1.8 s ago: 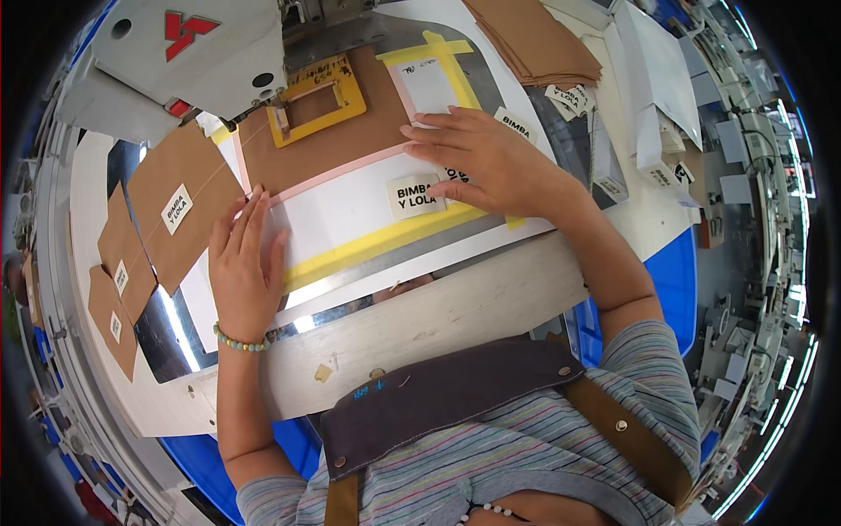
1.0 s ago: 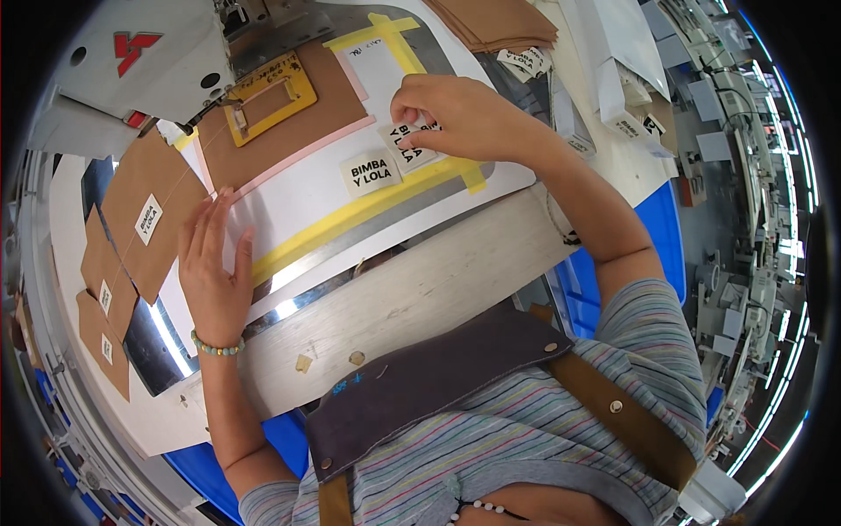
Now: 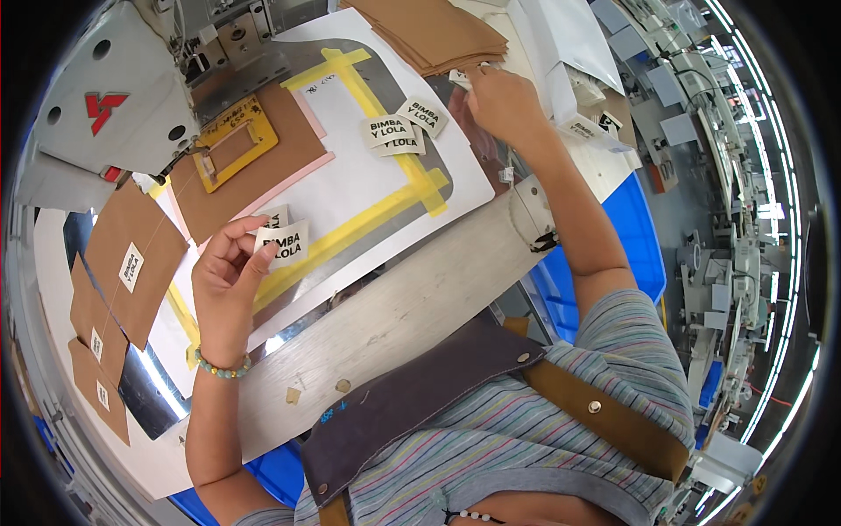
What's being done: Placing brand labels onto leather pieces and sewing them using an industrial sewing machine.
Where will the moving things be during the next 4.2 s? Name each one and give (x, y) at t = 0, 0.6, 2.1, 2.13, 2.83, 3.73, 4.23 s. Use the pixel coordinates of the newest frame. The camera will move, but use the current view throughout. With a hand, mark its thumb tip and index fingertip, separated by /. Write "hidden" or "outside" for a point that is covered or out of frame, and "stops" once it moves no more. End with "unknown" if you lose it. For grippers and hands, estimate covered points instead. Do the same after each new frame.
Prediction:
white BIMBA Y LOLA label: (282, 245) (263, 243) (221, 149) (221, 149) stops
white BIMBA Y LOLA label: (461, 79) (381, 162) stops
left hand: (274, 248)/(266, 221) (236, 248)/(234, 221) (224, 211)/(212, 175) (226, 211)/(213, 174) (235, 206)/(222, 164) (219, 208)/(207, 171) (214, 208)/(201, 171)
right hand: (471, 92)/(475, 83) (464, 122)/(448, 103) (239, 127)/(239, 126) (239, 127)/(239, 128) (280, 124)/(260, 131) (265, 149)/(232, 160) (258, 148)/(235, 160)

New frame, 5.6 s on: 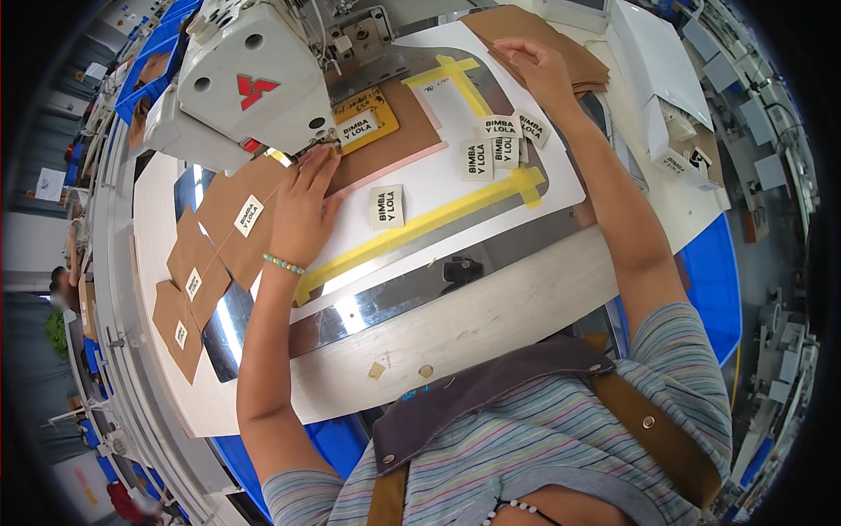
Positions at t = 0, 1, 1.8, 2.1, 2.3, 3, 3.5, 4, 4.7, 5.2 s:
brown leather piece: (374, 142) (374, 142) (374, 142) (374, 142) (374, 142) (366, 159) (335, 193) (252, 206) stops
brown leather piece: (539, 46) (539, 46) (539, 46) (539, 46) (539, 46) (539, 46) (539, 46) (539, 46) (520, 37) (499, 36)
brown leather piece with label: (248, 216) (248, 216) (248, 216) (248, 216) (248, 216) (248, 216) (240, 238) (204, 260) stops
white BIMBA Y LOLA label: (357, 128) (357, 128) (357, 128) (357, 128) (357, 128) (359, 138) (331, 192) (252, 205) stops
left hand: (342, 191)/(335, 158) (351, 182)/(347, 161) (336, 170)/(333, 144) (309, 179)/(295, 163) (312, 191)/(295, 167) (338, 186)/(324, 165) (317, 236)/(306, 237) (227, 241)/(217, 232) (319, 215)/(318, 197) (427, 195)/(434, 168)
right hand: (510, 53)/(496, 47) (505, 62)/(494, 61) (503, 70)/(490, 65) (500, 68)/(489, 66) (504, 60)/(490, 56) (421, 170)/(413, 147) (409, 197)/(413, 191) (441, 159)/(439, 150) (552, 67)/(553, 67) (493, 60)/(491, 55)

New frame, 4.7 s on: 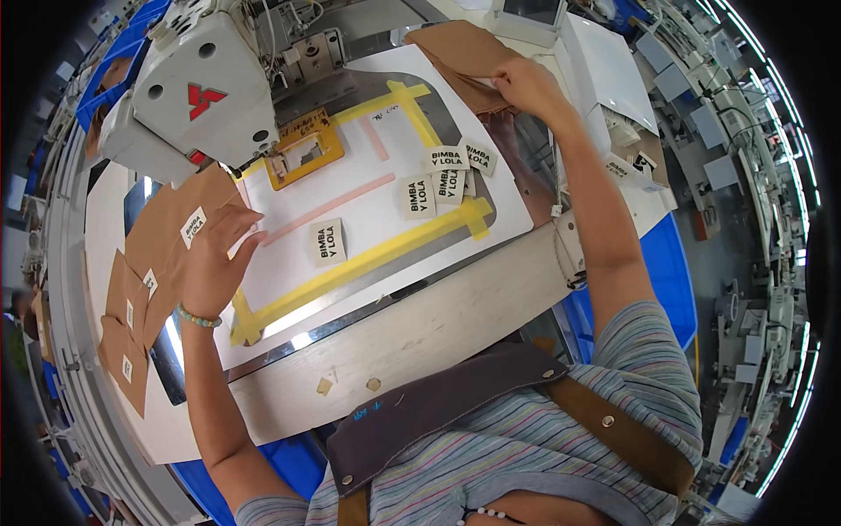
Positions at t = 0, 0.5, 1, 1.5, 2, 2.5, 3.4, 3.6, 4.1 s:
brown leather piece: (467, 53) (445, 52) (399, 87) (345, 134) (316, 172) (316, 176) (310, 174) stops
left hand: (259, 236)/(257, 217) (364, 213)/(370, 186) (378, 140)/(387, 107) (311, 210)/(317, 196) (259, 254)/(269, 220) (271, 258)/(272, 228) (278, 266)/(272, 237) (275, 264)/(271, 233) (272, 268)/(267, 236)
right hand: (496, 82)/(497, 81) (437, 76)/(435, 71) (403, 143)/(392, 137) (406, 143)/(400, 134) (393, 182)/(376, 152) (401, 196)/(378, 162) (414, 214)/(392, 175) (418, 209)/(392, 172) (417, 217)/(396, 182)

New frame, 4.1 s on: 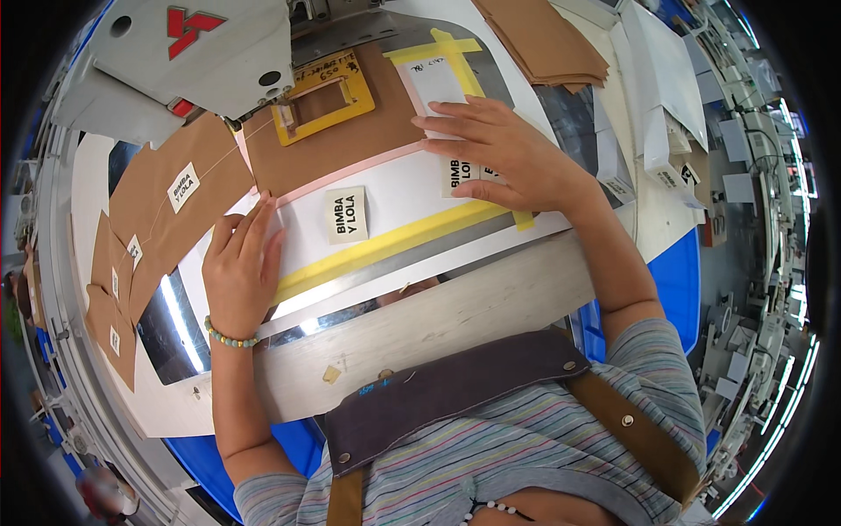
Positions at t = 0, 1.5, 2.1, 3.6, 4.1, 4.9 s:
white BIMBA Y LOLA label: (461, 175) (390, 107) (365, 145) (349, 158) stops
left hand: (274, 235)/(269, 199) (392, 177)/(379, 113) (356, 174)/(351, 129) (326, 169)/(322, 165) stops
right hand: (453, 192)/(431, 147) (411, 106)/(415, 98) (380, 146)/(351, 125) (356, 146)/(349, 141) (356, 138)/(342, 127) (510, 25)/(496, 22)

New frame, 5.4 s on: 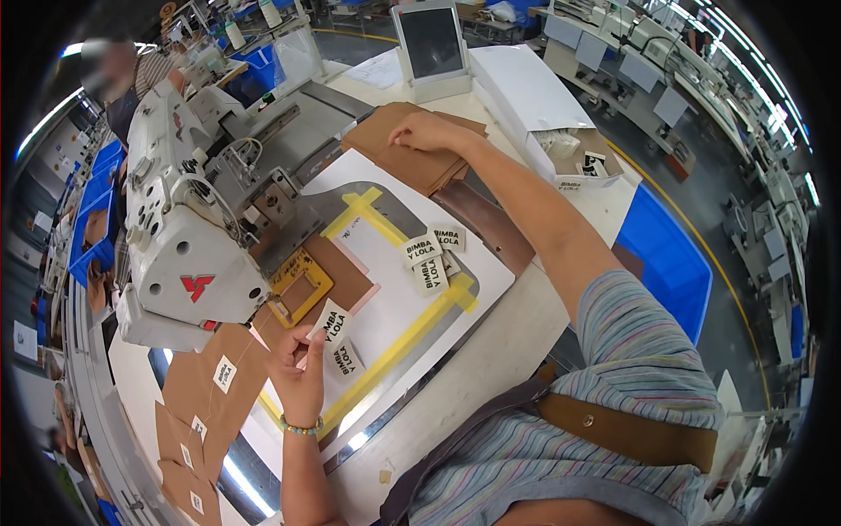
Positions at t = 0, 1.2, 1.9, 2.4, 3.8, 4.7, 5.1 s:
white BIMBA Y LOLA label: (332, 322) (337, 325) (340, 329) (341, 329) (363, 338) (357, 323) (356, 316)
left hand: (318, 335)/(314, 331) (321, 335)/(319, 332) (328, 338)/(325, 335) (328, 337)/(327, 336) (353, 344)/(348, 335) (355, 329)/(351, 321) (347, 325)/(344, 317)
right hand: (398, 141)/(392, 144) (413, 128)/(399, 133) (442, 114)/(439, 117) (459, 125)/(451, 130) (472, 123)/(464, 119) (360, 315)/(352, 313) (370, 308)/(359, 303)

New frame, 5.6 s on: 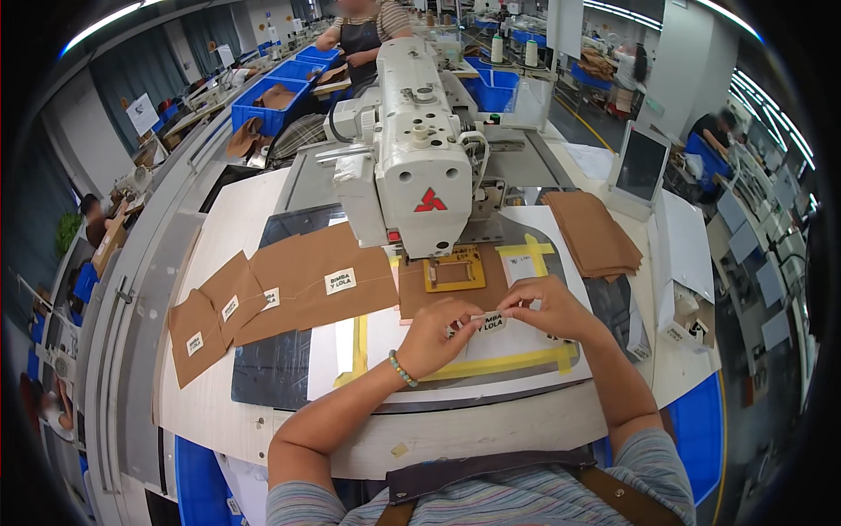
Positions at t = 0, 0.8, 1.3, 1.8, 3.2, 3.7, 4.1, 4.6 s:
white BIMBA Y LOLA label: (490, 321) (493, 323) (491, 323) (491, 325) (517, 287) (457, 270) stops
left hand: (480, 325)/(481, 317) (481, 327)/(480, 319) (481, 327)/(481, 320) (481, 327)/(480, 320) (439, 317)/(443, 306) (428, 320)/(436, 293) (441, 316)/(443, 279) (432, 307)/(438, 277)
right hand: (506, 316)/(501, 312) (508, 318)/(505, 314) (507, 320)/(504, 314) (507, 322)/(505, 315) (533, 286)/(530, 279) (465, 260)/(463, 259) (466, 258)/(462, 259) (475, 262)/(465, 260)

